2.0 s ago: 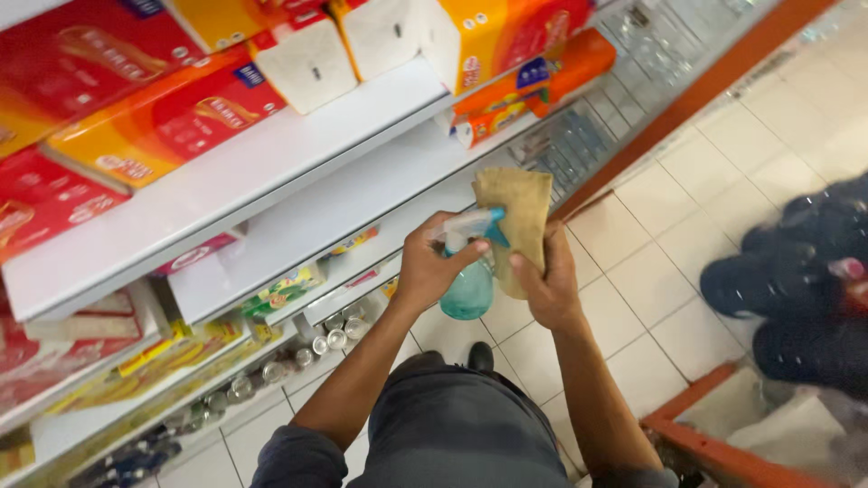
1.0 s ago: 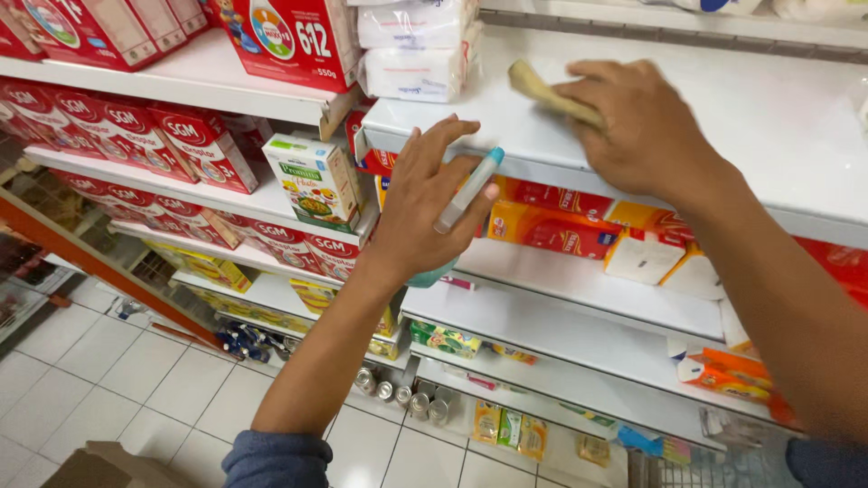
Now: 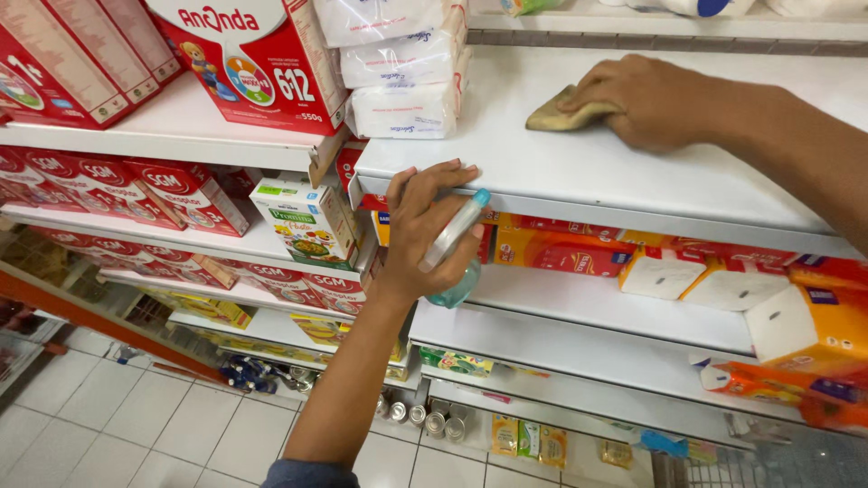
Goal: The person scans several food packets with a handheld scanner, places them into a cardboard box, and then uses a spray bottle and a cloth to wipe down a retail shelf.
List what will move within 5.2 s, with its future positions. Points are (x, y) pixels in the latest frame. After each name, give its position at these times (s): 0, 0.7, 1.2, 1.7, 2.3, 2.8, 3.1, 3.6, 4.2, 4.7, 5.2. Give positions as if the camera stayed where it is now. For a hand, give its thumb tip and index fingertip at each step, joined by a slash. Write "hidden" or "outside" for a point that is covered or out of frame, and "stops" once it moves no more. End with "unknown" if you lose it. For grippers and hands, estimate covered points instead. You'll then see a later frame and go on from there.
teal spray bottle: (453, 260) (456, 266) (386, 288) (377, 291) (365, 279) (347, 283) (346, 282) (345, 281) (351, 282) (354, 286) (353, 279)
tan cleaning cloth: (570, 111) (606, 125) (444, 173) (417, 164) (392, 166) (458, 125) (462, 120) (437, 167) (442, 166) (422, 167) (392, 157)
left hand: (473, 233)/(478, 212) (475, 231)/(479, 208) (380, 238)/(385, 223) (337, 240)/(354, 213) (342, 223)/(354, 208) (369, 160)/(362, 182) (379, 160)/(369, 193) (360, 192)/(362, 216) (304, 230)/(354, 202) (275, 216)/(344, 185) (333, 247)/(359, 215)
right hand: (606, 120)/(564, 115) (650, 152)/(603, 130) (488, 213)/(457, 183) (444, 218)/(394, 189) (416, 208)/(390, 178) (467, 134)/(458, 116) (468, 132)/(463, 107) (449, 181)/(437, 151) (460, 221)/(408, 179) (439, 228)/(390, 192) (421, 212)/(372, 168)

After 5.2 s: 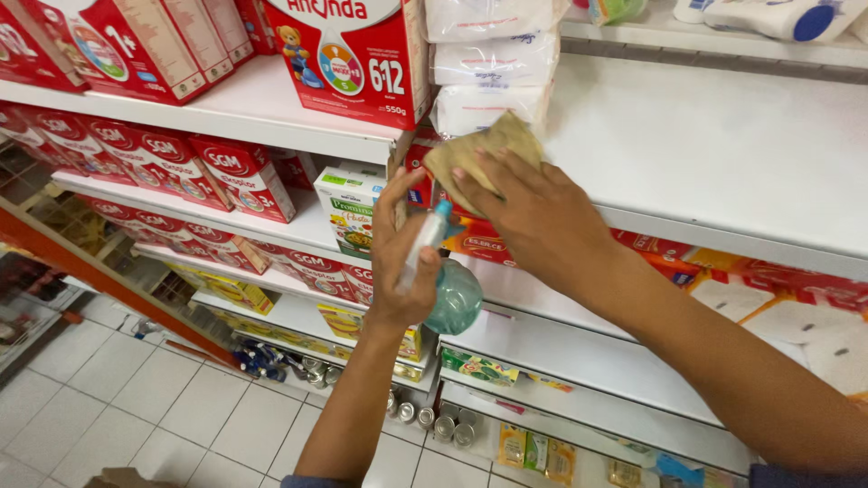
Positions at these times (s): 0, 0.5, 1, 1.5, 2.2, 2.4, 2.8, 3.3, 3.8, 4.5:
teal spray bottle: (442, 279) (516, 275) (543, 274) (551, 261) (557, 262) (560, 267) (567, 272) (631, 278) (652, 281) (651, 272)
tan cleaning cloth: (486, 160) (595, 168) (585, 93) (687, 112) (738, 141) (695, 114) (707, 186) (708, 113) outside outside
left hand: (433, 246)/(447, 215) (556, 238)/(554, 203) (591, 225)/(589, 206) (594, 226)/(592, 204) (592, 232)/(584, 214) (600, 231)/(589, 214) (609, 238)/(604, 216) (675, 240)/(674, 225) (716, 224)/(697, 221) (811, 161)/(712, 208)
right hand: (507, 217)/(465, 169) (623, 218)/(590, 177) (630, 118)/(584, 96) (724, 144)/(667, 116) (786, 169)/(724, 139) (720, 135)/(689, 111) (785, 218)/(690, 192) (709, 151)/(688, 144) outside/(863, 174) outside

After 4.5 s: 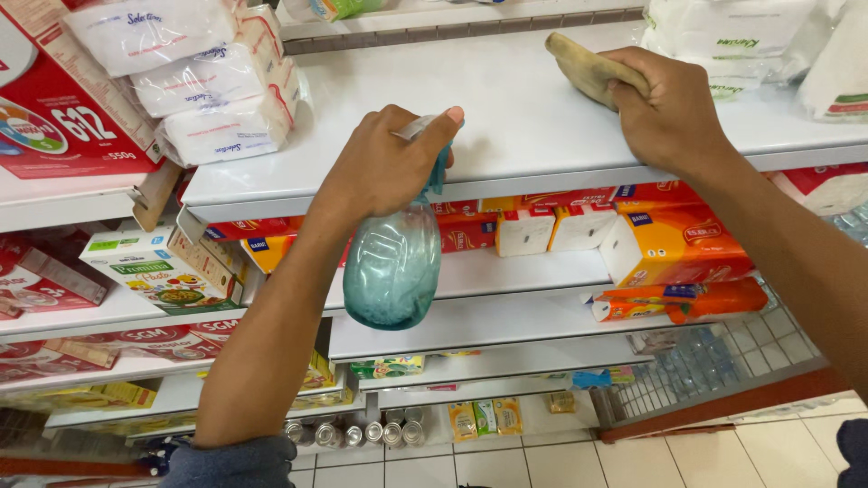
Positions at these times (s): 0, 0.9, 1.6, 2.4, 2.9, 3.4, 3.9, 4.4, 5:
teal spray bottle: (395, 244) (411, 235) (419, 225) (478, 227) (475, 225) (437, 239) (315, 277) (308, 279) (396, 274)
tan cleaning cloth: (594, 72) (496, 83) (550, 79) (575, 64) (561, 88) (438, 135) (398, 97) (387, 153) (432, 145)
left hand: (459, 113)/(432, 170) (405, 212)/(410, 176) (415, 210)/(417, 172) (475, 188)/(479, 170) (475, 195)/(481, 174) (439, 225)/(444, 193) (331, 242)/(322, 225) (331, 244)/(325, 222) (420, 243)/(410, 214)
right hand: (615, 85)/(599, 61) (539, 93)/(479, 86) (584, 103)/(551, 84) (592, 98)/(587, 99) (600, 115)/(566, 101) (491, 164)/(433, 157) (431, 112)/(401, 101) (451, 178)/(378, 164) (455, 189)/(409, 164)

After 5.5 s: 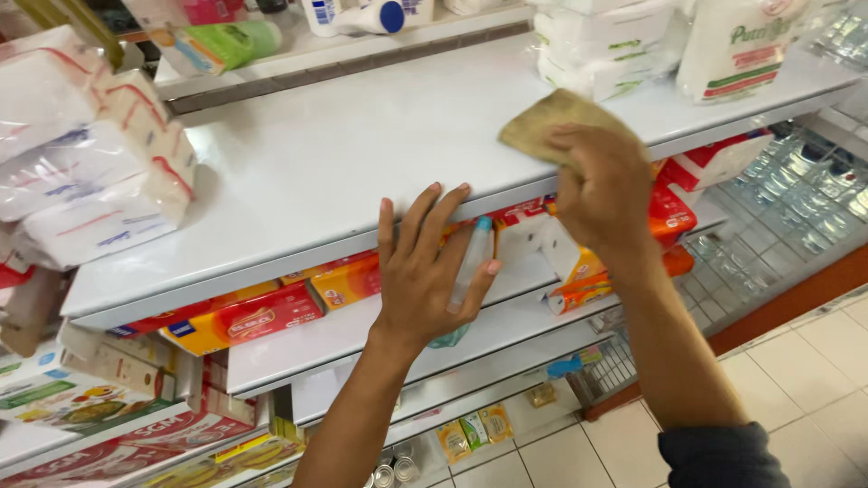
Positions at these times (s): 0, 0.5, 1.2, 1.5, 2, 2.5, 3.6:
teal spray bottle: (461, 293) (527, 270) (552, 261) (494, 286) (386, 328) (300, 376) outside
tan cleaning cloth: (564, 131) (692, 110) (618, 132) (598, 144) (473, 132) (355, 156) (120, 289)
left hand: (495, 261)/(471, 231) (563, 235)/(538, 205) (584, 224)/(561, 198) (522, 243)/(500, 224) (402, 278)/(388, 262) (298, 319)/(280, 306) (16, 476)/(122, 395)
right hand: (573, 161)/(553, 139) (696, 150)/(684, 117) (627, 179)/(616, 144) (604, 188)/(588, 150) (519, 143)/(481, 126) (376, 185)/(373, 184) (193, 343)/(99, 331)

